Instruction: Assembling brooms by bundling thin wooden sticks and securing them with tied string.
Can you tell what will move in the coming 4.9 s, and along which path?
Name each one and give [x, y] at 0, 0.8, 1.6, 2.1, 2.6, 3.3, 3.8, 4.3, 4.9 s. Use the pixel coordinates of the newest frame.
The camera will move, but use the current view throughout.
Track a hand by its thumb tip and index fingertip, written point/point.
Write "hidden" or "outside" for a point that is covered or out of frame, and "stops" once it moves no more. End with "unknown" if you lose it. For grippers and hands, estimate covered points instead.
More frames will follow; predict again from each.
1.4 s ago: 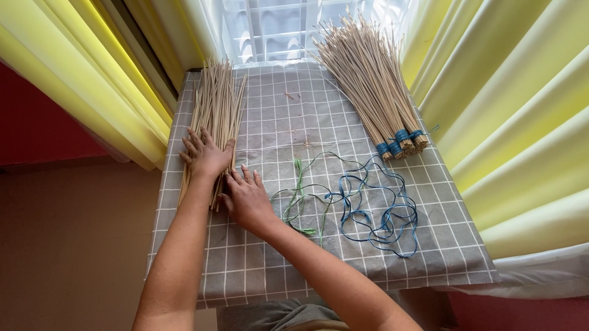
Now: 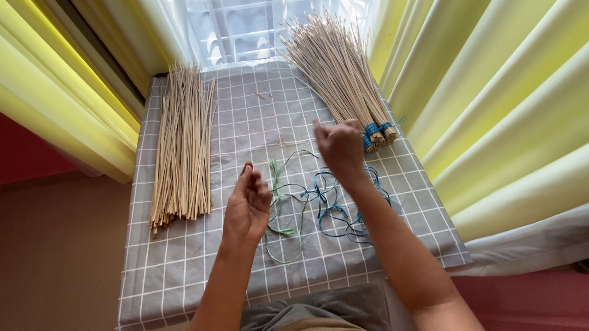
bundle of thin wooden sticks: [342, 81] [353, 84] [372, 66] [255, 155] [263, 153] [268, 158] [259, 162] [267, 161] [270, 164]
blue string: [372, 130] hidden [401, 168] [313, 263] [295, 266] [294, 260] [288, 255] [287, 252] [283, 249]
left hand: [245, 170]/[252, 164] [270, 223]/[274, 215] [278, 219]/[289, 224] [287, 190]/[300, 191] [285, 192]/[290, 200] [287, 189]/[291, 200] [277, 183]/[281, 193] [282, 182]/[287, 194] [280, 180]/[287, 190]
right hand: [308, 127]/[314, 133] [357, 105]/[377, 96] [395, 133]/[394, 136] [300, 221]/[290, 233] [305, 267]/[298, 255] [306, 264]/[301, 256] [303, 260]/[299, 248] [303, 262]/[298, 253] [295, 261]/[295, 252]

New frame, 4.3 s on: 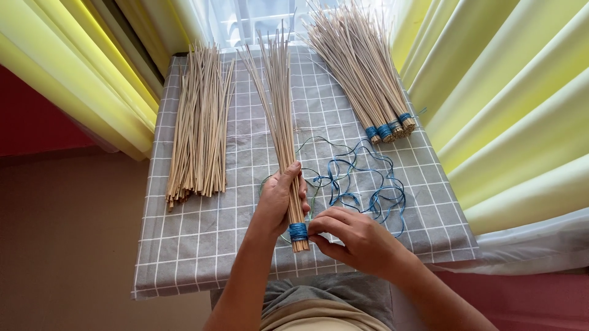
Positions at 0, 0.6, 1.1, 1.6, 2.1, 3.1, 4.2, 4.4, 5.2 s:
bundle of thin wooden sticks: [283, 143] [285, 145] [273, 147] [163, 149] [167, 142] [157, 173] [251, 153] [254, 153] [262, 151]
blue string: [298, 232] [294, 228] [302, 219] [306, 216] [312, 229] [409, 168] [367, 173] [382, 188] [382, 188]
left hand: [297, 163]/[300, 176] [295, 161]/[301, 172] [286, 158]/[292, 167] [250, 172]/[256, 176] [259, 177]/[262, 177] [196, 174]/[209, 177] [272, 198]/[278, 208] [274, 197]/[280, 206] [296, 186]/[305, 194]
right hand: [314, 241]/[310, 232] [306, 240]/[306, 231] [323, 227]/[320, 219] [327, 208]/[318, 206] [307, 201]/[298, 198] [435, 154]/[427, 169] [359, 163]/[358, 169] [357, 189]/[356, 168] [293, 241]/[295, 241]

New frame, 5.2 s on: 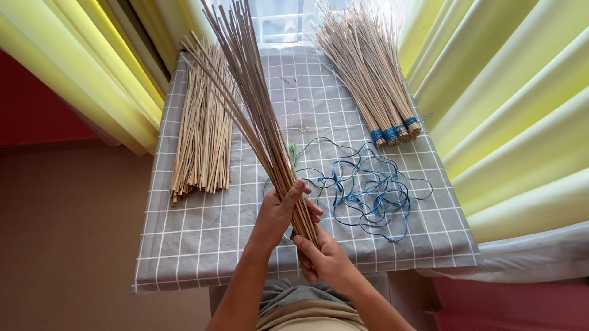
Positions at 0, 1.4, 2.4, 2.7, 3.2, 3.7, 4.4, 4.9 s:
bundle of thin wooden sticks: [269, 147] [285, 146] [289, 146] [285, 134] [215, 106] [217, 112] stops
left hand: [302, 184]/[310, 192] [307, 183]/[316, 189] [319, 191]/[294, 197] [297, 176]/[287, 192] [227, 119]/[210, 125] [222, 127]/[213, 137] [239, 111]/[198, 102] [236, 122]/[207, 103]
right hand: [297, 239]/[298, 239] [297, 245]/[284, 247] [291, 239]/[288, 239] [275, 243]/[281, 222] [303, 229]/[295, 219] [299, 224]/[290, 216] [237, 152]/[241, 141] [227, 165]/[232, 147]

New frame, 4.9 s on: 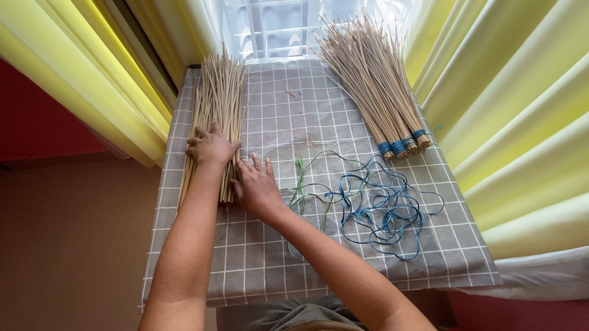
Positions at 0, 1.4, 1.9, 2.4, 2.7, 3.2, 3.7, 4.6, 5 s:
bundle of thin wooden sticks: hidden hidden [404, 94] [410, 81] [445, 84] [343, 151] [285, 164] [312, 154] [312, 151]
blue string: hidden hidden hidden hidden hidden [365, 265] [311, 271] [311, 266] [309, 263]
left hand: [241, 138]/[212, 120] [266, 134]/[259, 141] [327, 198]/[328, 192] [338, 211]/[345, 208] [344, 215]/[353, 212] [311, 205]/[350, 199] [299, 194]/[311, 205] [326, 195]/[304, 186] [326, 193]/[304, 185]
right hand: [232, 183]/[237, 164] [379, 106]/[381, 106] [405, 120]/[418, 120] [431, 113]/[444, 109] [466, 131]/[474, 129] [366, 229]/[343, 225] [334, 259]/[332, 250] [321, 279]/[316, 267] [317, 270]/[318, 263]

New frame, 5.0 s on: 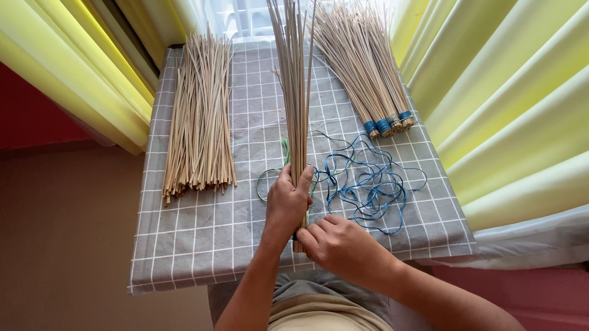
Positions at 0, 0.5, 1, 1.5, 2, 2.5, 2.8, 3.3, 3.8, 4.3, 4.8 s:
bundle of thin wooden sticks: [296, 129] [265, 138] [200, 136] [173, 137] [156, 140] [141, 150] [136, 171] [153, 158] [137, 172] [153, 160] [146, 163]
blue string: [295, 237] [293, 221] [314, 215] [304, 210] [307, 209] [300, 202] [289, 195] [310, 205] [293, 198] [315, 205] [335, 201]
left hand: [311, 169]/[290, 164] [281, 153]/[286, 165] [270, 164]/[275, 171] [247, 164]/[252, 165] [251, 168]/[254, 168] [231, 166]/[239, 171] [216, 172]/[224, 175] [243, 173]/[245, 169] [217, 175]/[219, 171] [240, 175]/[242, 172] [223, 172]/[226, 170]
right hand: [303, 243]/[303, 236] [314, 221]/[314, 216] [333, 190]/[306, 188] [322, 203]/[317, 203] [317, 201]/[298, 192] [326, 211]/[317, 211] [354, 192]/[349, 191] [326, 183]/[313, 183] [353, 189]/[344, 192] [331, 178]/[324, 176] [321, 204]/[317, 202]

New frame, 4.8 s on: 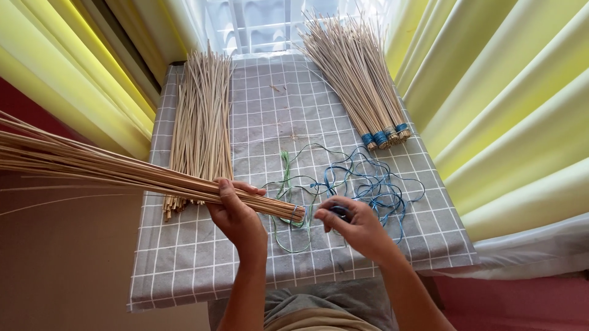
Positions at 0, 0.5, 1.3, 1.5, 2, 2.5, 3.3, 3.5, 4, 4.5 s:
bundle of thin wooden sticks: [147, 177] [154, 164] [172, 152] [175, 151] [187, 152] [230, 153] [234, 156] [229, 155] [244, 159] [256, 157]
blue string: [333, 212] [421, 138] [462, 65] [418, 49] [321, 84] [295, 126] [295, 141] [299, 128] [347, 131] [333, 133]
left hand: [223, 185]/[226, 183] [231, 183]/[235, 181] [253, 191]/[259, 190] [256, 191]/[263, 192] [262, 193]/[267, 192] [275, 196]/[281, 196] [271, 194]/[277, 198] [269, 196]/[276, 199] [280, 200]/[286, 201] [291, 201]/[295, 204]
right hand: [320, 215]/[316, 213] [415, 130]/[400, 133] [463, 33]/[453, 55] [412, 26]/[403, 39] [315, 43]/[316, 48] [288, 141]/[292, 110] [273, 157]/[273, 154] [303, 117]/[300, 115] [354, 106]/[354, 116] [336, 136]/[336, 132]

